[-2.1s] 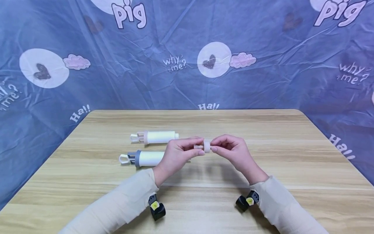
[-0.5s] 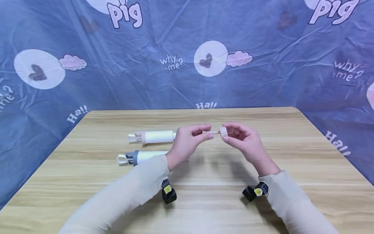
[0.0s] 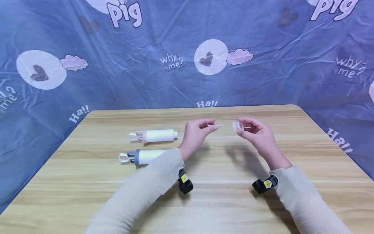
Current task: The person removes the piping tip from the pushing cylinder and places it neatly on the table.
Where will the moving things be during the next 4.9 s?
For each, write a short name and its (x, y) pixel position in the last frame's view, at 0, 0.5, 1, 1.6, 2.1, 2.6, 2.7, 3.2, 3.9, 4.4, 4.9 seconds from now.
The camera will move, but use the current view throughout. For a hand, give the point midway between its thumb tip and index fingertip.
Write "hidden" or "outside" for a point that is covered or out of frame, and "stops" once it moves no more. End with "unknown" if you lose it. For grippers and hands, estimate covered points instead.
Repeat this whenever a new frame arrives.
pink piping tip: (216, 126) (226, 132) (225, 134) (226, 135) (226, 135) (220, 136) stops
pink collar ring: (237, 127) (244, 130) (244, 135) stops
left hand: (221, 124) (230, 130) (228, 131) (228, 133) (229, 133) (232, 125) (235, 119) (210, 124) (169, 150) (165, 158) (166, 160)
right hand: (242, 127) (248, 129) (248, 134) (246, 135) (247, 135) (247, 132) (248, 130) (253, 121) (247, 121) (242, 124) (241, 126)

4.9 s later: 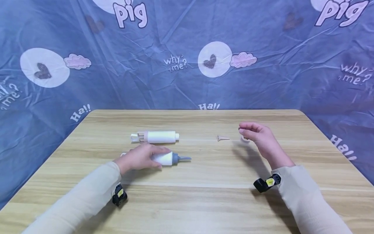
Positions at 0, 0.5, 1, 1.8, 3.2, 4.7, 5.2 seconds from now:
white and gray pushing cylinder: (154, 159) (154, 158) (162, 156) (175, 159) (178, 161) (181, 159) (181, 159)
gray collar ring: (175, 159) (175, 157) (185, 155) (198, 156) (200, 159) (204, 157) (204, 157)
gray piping tip: (185, 159) (185, 155) (195, 155) (205, 157) (212, 159) (215, 158) (215, 158)
left hand: (169, 161) (169, 158) (177, 156) (191, 158) (193, 161) (197, 159) (197, 160)
right hand: (244, 128) (240, 132) (230, 135) (209, 151) (203, 161) (207, 157) (206, 159)

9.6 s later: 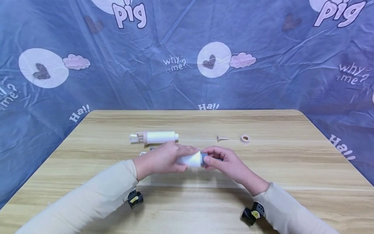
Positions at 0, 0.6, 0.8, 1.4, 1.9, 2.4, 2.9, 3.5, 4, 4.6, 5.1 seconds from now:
white and gray pushing cylinder: (181, 160) (181, 159) (181, 159) (180, 158) (180, 158) (180, 159) (180, 158) (171, 157) (161, 159) (156, 157) (156, 157)
left hand: (197, 161) (197, 161) (197, 160) (196, 160) (196, 160) (197, 160) (196, 160) (186, 158) (175, 160) (168, 158) (168, 160)

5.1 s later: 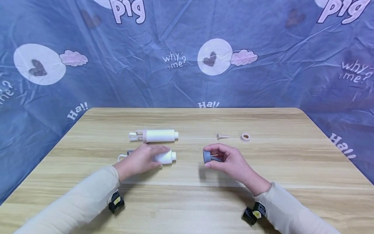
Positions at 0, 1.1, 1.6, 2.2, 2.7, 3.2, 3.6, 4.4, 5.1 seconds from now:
gray collar ring: (207, 156) (208, 156) (208, 156) (206, 157) (207, 156) (206, 157) (206, 157) (201, 151) (203, 155)
gray piping tip: (217, 159) (218, 158) (218, 159) (216, 159) (216, 159) hidden hidden (209, 153) (209, 155)
left hand: (168, 159) (169, 159) (169, 158) (184, 154) (203, 156) (207, 159) (208, 159) (202, 151) (205, 156)
right hand: (209, 158) (209, 158) (209, 158) (209, 159) (211, 159) (209, 160) (209, 161) (216, 156) (217, 157)

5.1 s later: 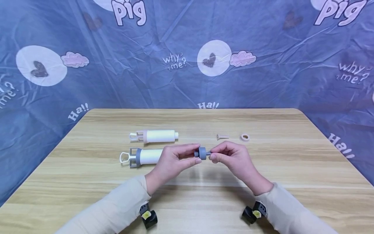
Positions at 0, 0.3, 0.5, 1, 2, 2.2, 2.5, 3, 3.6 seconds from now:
gray collar ring: (202, 153) (204, 153) (204, 153) (202, 152) (218, 147) (231, 144) (244, 142) (253, 149) (253, 153)
gray piping tip: (208, 153) (197, 154) (197, 153) (196, 152) (211, 148) (218, 146) (226, 145) (233, 151) (228, 154)
left hand: (204, 154) (205, 154) (205, 153) (203, 152) (218, 147) (223, 146) (231, 145) (238, 151) (235, 155)
right hand: (215, 156) (213, 156) (213, 155) (211, 152) (223, 148) (236, 144) (248, 141) (256, 148) (256, 152)

